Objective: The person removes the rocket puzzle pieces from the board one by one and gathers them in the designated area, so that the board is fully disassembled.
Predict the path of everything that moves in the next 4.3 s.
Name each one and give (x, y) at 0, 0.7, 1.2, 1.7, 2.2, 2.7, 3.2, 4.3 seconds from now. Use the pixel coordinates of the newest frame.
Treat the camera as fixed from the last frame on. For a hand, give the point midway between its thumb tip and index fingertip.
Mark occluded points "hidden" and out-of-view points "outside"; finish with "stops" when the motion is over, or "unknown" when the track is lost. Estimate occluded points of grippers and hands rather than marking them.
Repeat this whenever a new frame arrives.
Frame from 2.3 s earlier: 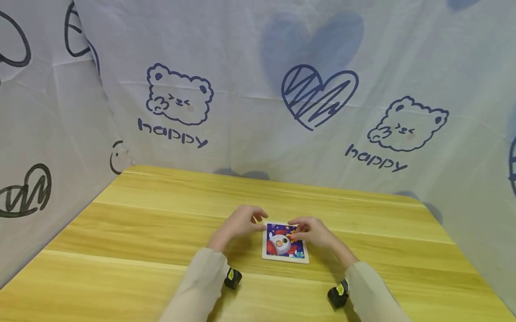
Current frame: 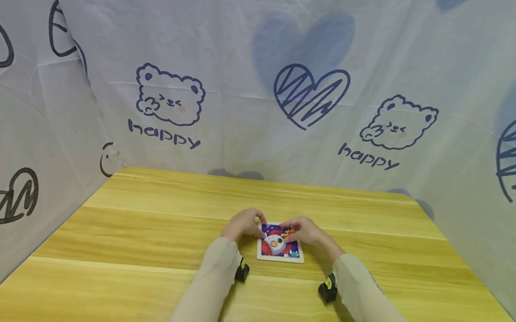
purple corner puzzle piece: (268, 229) (267, 228) (267, 227) (268, 227) (267, 227) (267, 227) (267, 223) (247, 217)
left hand: (263, 228) (262, 227) (262, 226) (263, 224) (263, 226) (262, 226) (263, 223) (243, 212)

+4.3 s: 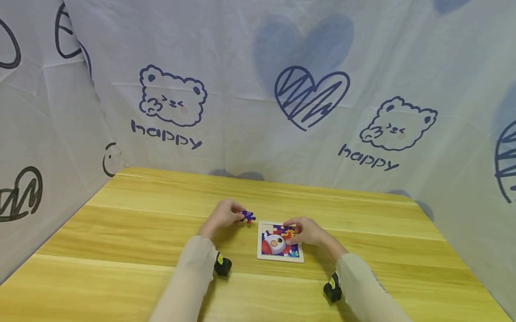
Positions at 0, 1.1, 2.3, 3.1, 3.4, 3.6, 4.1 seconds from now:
purple corner puzzle piece: (248, 216) (222, 212) (217, 216) stops
left hand: (244, 211) (219, 207) (214, 209) (235, 207) (246, 209) (254, 211) (269, 217)

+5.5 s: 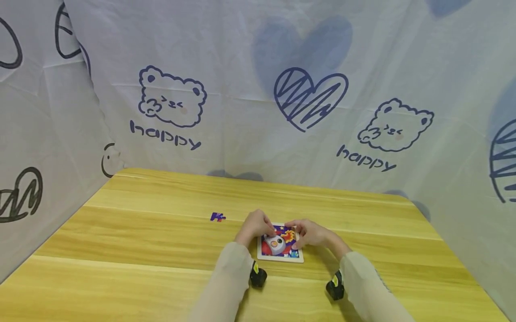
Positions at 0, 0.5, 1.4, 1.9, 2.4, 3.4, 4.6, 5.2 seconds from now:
purple and red edge puzzle piece: (279, 230) (279, 229) (279, 228) (279, 224) (271, 218) (245, 211) (233, 219) (232, 219)
left hand: (272, 229) (272, 229) (272, 229) (272, 222) (264, 216) (240, 208) (229, 217) (228, 213)

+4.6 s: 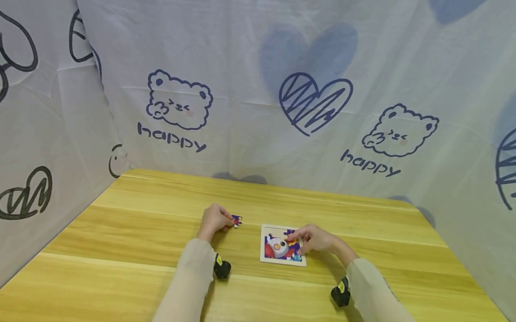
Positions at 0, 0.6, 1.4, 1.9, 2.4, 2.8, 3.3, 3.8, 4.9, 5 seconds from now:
left hand: (233, 219) (231, 214) (249, 211) (267, 216) (281, 222) (284, 228) (283, 230) (283, 230) (282, 225) (281, 223)

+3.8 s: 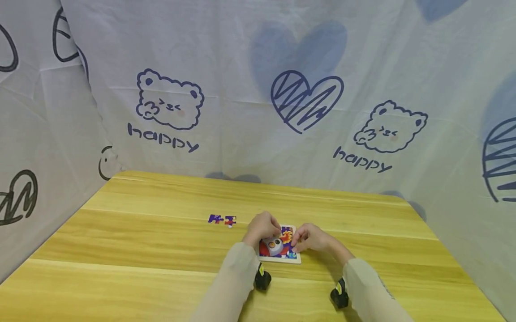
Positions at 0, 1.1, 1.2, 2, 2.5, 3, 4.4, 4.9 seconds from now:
purple puzzle piece with orange flame: (287, 233) (287, 227) (284, 227) (266, 217) (253, 216) (248, 221) (251, 223) hidden
left hand: (277, 229) (277, 223) (276, 221) (257, 213) (245, 211) (241, 217) (249, 219) (256, 220)
right hand: (290, 244) (288, 241) (288, 241) (287, 234) (287, 234) (287, 234) (284, 237) (284, 238)

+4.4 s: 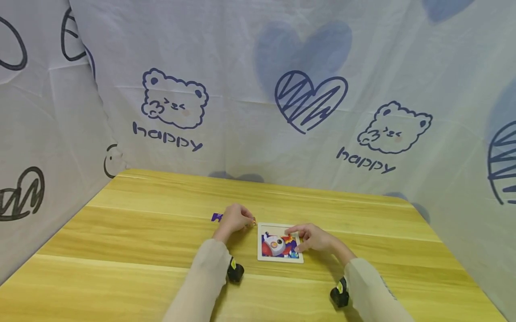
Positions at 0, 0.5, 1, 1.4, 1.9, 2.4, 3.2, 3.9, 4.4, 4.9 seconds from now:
left hand: (252, 218) (259, 220) (264, 227) (264, 232) (265, 234) (266, 233) (265, 232) (266, 232) stops

